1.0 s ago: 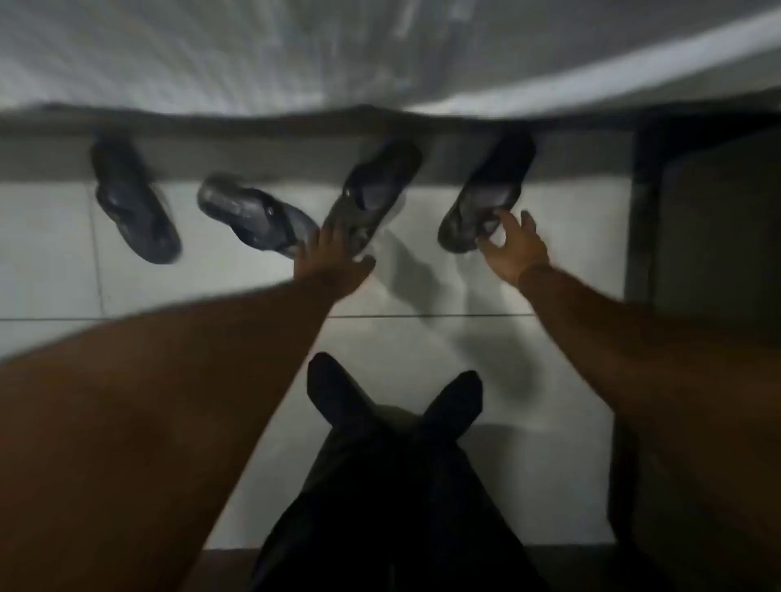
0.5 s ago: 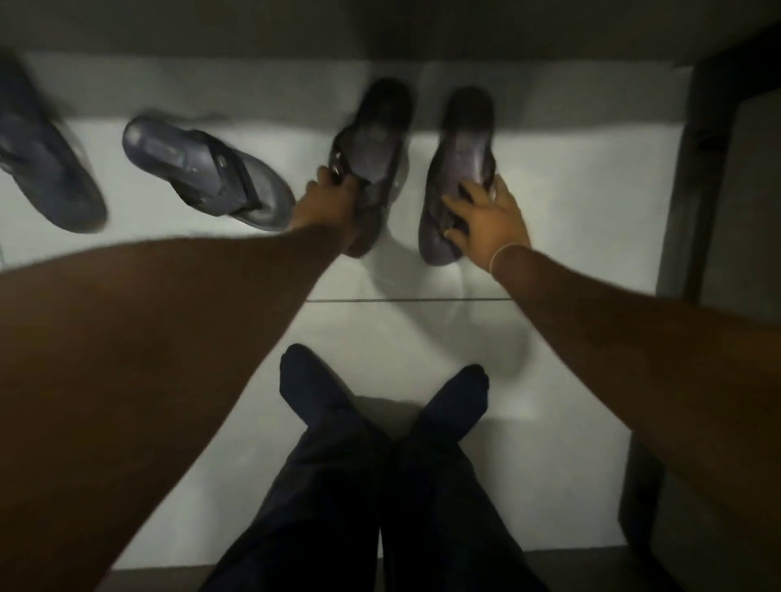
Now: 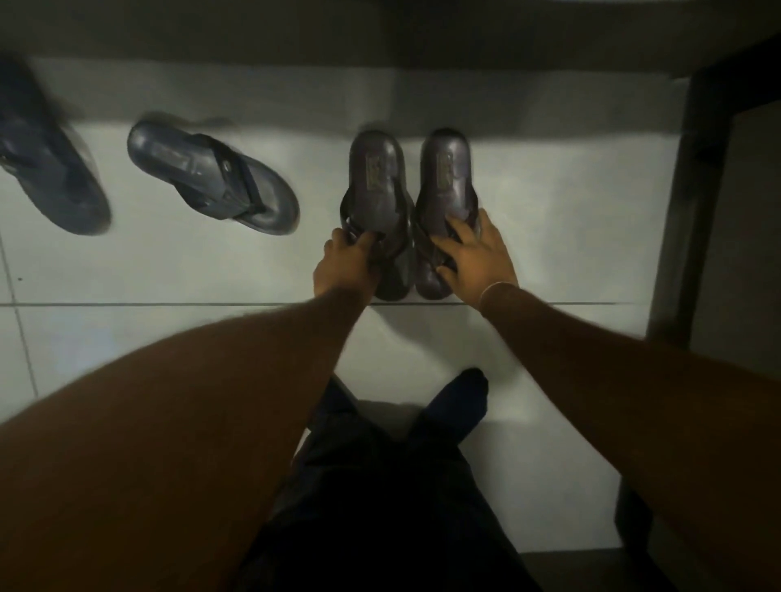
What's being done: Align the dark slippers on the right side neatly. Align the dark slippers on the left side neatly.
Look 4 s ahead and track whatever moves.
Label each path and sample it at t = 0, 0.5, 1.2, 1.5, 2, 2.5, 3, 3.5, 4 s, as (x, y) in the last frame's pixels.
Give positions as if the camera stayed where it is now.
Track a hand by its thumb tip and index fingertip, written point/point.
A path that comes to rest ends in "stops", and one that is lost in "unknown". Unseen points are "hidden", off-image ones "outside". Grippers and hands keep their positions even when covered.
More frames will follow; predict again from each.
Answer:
dark blue flip-flop: (44, 151) (44, 151) (44, 151) (44, 151) (44, 151) (44, 151) (86, 209) (94, 223) (89, 219)
dark blue flip-flop: (214, 177) (214, 177) (214, 177) (214, 177) (214, 177) (205, 178) (182, 226) (164, 226) (162, 218)
left hand: (379, 265)/(376, 234) (375, 270)/(372, 234) (320, 320)/(304, 236) (207, 330)/(160, 259) (97, 329)/(63, 261) (49, 200)/(1, 134) (75, 253)/(83, 228) (83, 258)/(75, 232) (84, 255)/(67, 221)
right hand: (442, 273)/(435, 238) (439, 277)/(435, 245) (439, 295)/(437, 230) (387, 288)/(388, 209) (184, 289)/(200, 244) (198, 200)/(185, 145) (154, 259)/(188, 234) (130, 255)/(167, 240) (131, 251)/(166, 232)

